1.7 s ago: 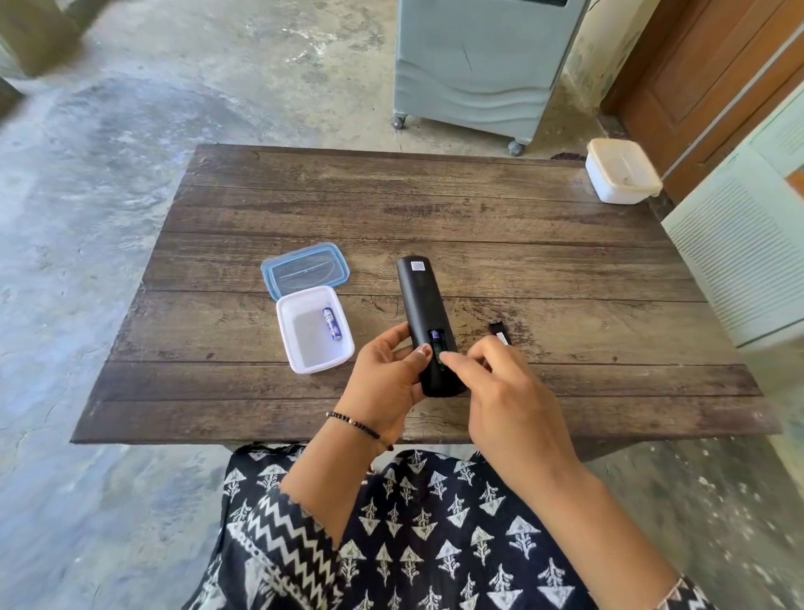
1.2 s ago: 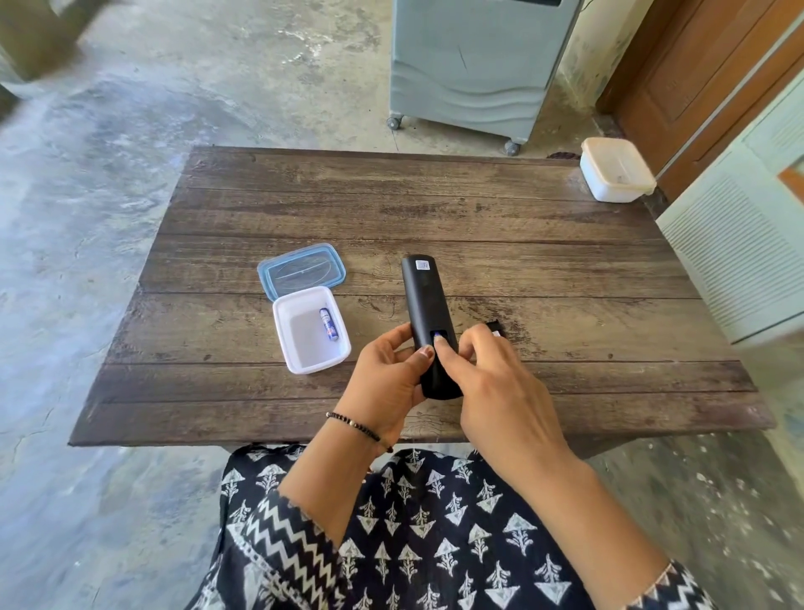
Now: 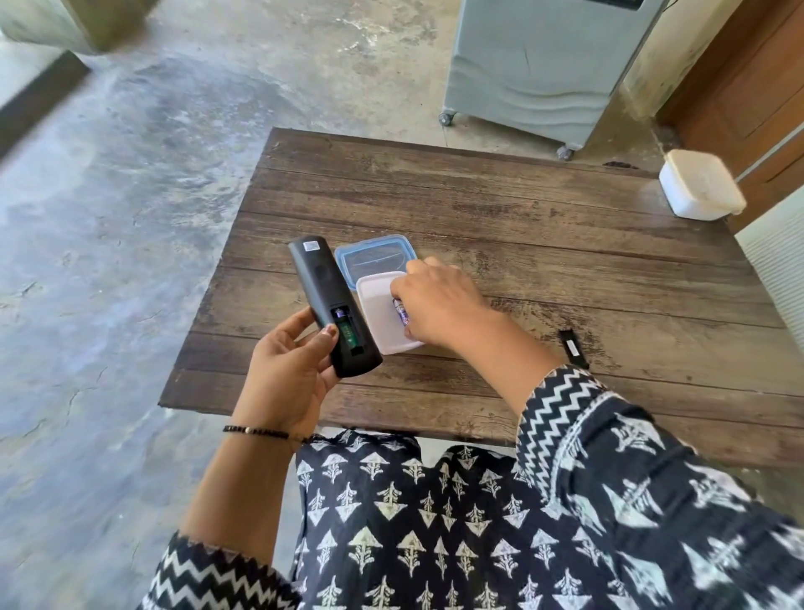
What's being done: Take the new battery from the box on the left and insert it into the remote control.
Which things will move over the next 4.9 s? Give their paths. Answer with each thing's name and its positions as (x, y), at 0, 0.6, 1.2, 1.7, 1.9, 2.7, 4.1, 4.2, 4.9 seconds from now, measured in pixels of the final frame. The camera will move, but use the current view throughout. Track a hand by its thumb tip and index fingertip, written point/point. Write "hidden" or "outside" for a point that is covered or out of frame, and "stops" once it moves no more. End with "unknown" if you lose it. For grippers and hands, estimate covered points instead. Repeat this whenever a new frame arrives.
black remote control: (333, 306) (472, 321) (507, 323) (515, 326) (517, 337) (506, 318) (497, 324) stops
blue and white battery: (402, 313) (504, 369) (525, 355) (533, 358) (530, 364) (524, 340) (512, 352) stops
black battery cover: (573, 348) (573, 348) (573, 348) (573, 348) (573, 348) (573, 348) (557, 346) (547, 352) (542, 374)
left hand: (341, 332)/(344, 302) (475, 349)/(486, 324) (509, 350)/(522, 324) (522, 355)/(532, 327) (525, 364)/(536, 337) (515, 345)/(520, 322) (505, 353)/(507, 324) (506, 351)/(510, 322) (511, 359)/(503, 323)
right hand: (405, 311)/(395, 281) (497, 396)/(490, 347) (521, 371)/(519, 359) (533, 375)/(532, 376) (534, 375)/(528, 377) (551, 388)/(520, 343) (544, 370)/(553, 335) (535, 381)/(541, 336) (538, 384)/(534, 341)

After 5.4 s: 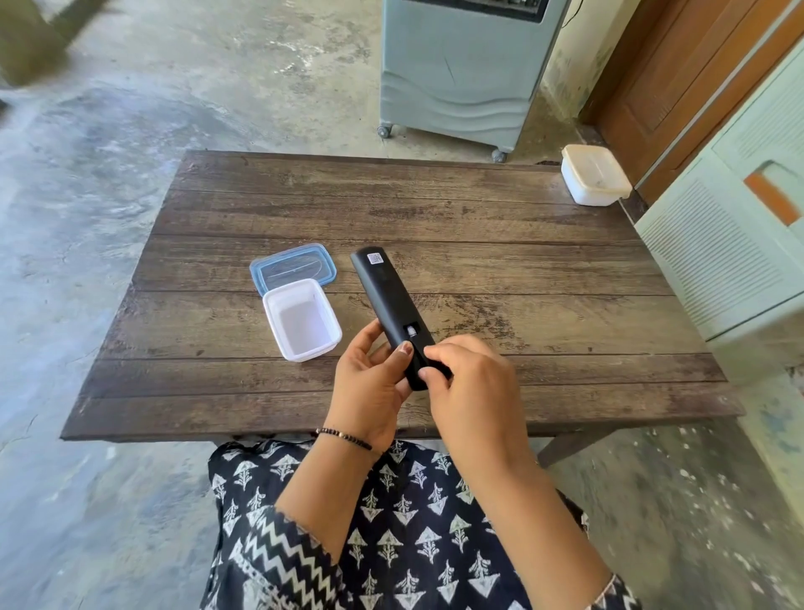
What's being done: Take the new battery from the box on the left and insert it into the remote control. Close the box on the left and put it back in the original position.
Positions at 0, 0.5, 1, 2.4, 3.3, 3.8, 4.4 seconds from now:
black remote control: (397, 316) (399, 310) (401, 311) (415, 318) (434, 328) (432, 317) (432, 317)
left hand: (413, 346)/(404, 314) (415, 345)/(404, 310) (417, 342)/(404, 309) (425, 353)/(414, 316) (436, 366)/(428, 327) (354, 327)/(347, 299) (285, 329)/(261, 309)
right hand: (422, 367)/(422, 350) (426, 363)/(419, 351) (425, 369)/(420, 364) (432, 379)/(442, 348) (451, 375)/(436, 354) (425, 332)/(415, 318) (335, 278)/(330, 282)

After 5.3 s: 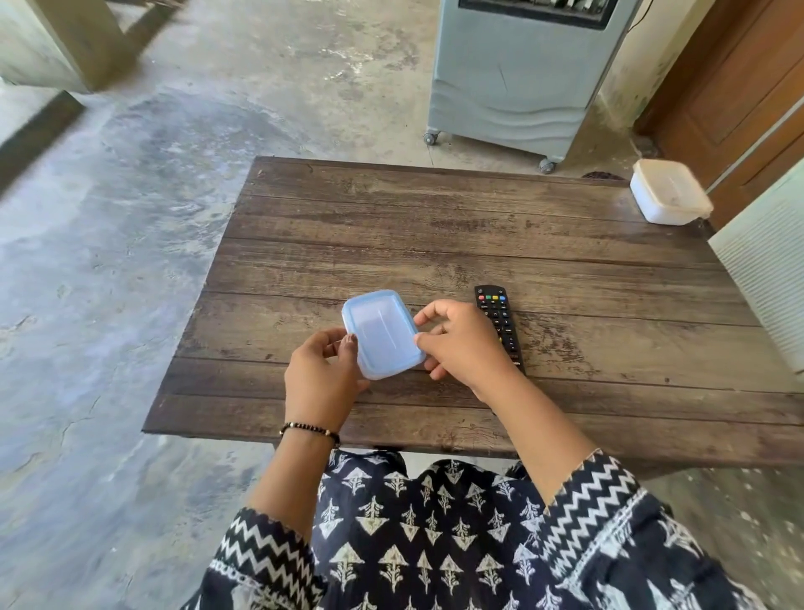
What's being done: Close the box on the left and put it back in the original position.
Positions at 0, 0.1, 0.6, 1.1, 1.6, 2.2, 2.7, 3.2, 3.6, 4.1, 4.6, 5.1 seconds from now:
black remote control: (501, 331) (501, 331) (501, 331) (501, 331) (501, 331) (501, 331) (501, 331) (501, 331) (501, 331) (500, 349) (484, 289) (476, 276)
small white plastic box: (383, 338) (381, 339) (380, 341) (395, 362) (412, 384) (356, 394) (211, 392) (201, 396) stops
blue-rimmed clear lid: (383, 333) (381, 335) (380, 336) (395, 358) (412, 382) (356, 392) (210, 388) (198, 393) stops
left hand: (349, 337)/(348, 332) (359, 336)/(349, 331) (363, 346)/(356, 346) (368, 339)/(376, 345) (374, 352)/(381, 373) (323, 345)/(330, 364) (173, 359)/(169, 356) (159, 365)/(154, 359) (372, 346)/(361, 321) (503, 402)/(490, 383) (479, 333)/(479, 318) (470, 316)/(472, 304)
right hand: (422, 339)/(416, 328) (420, 339)/(412, 327) (413, 345)/(412, 333) (439, 357)/(433, 348) (433, 392)/(430, 393) (385, 390)/(389, 397) (238, 395)/(257, 396) (230, 392)/(255, 391) (451, 365)/(444, 359) (524, 401)/(524, 376) (498, 332)/(500, 313) (491, 316)/(493, 300)

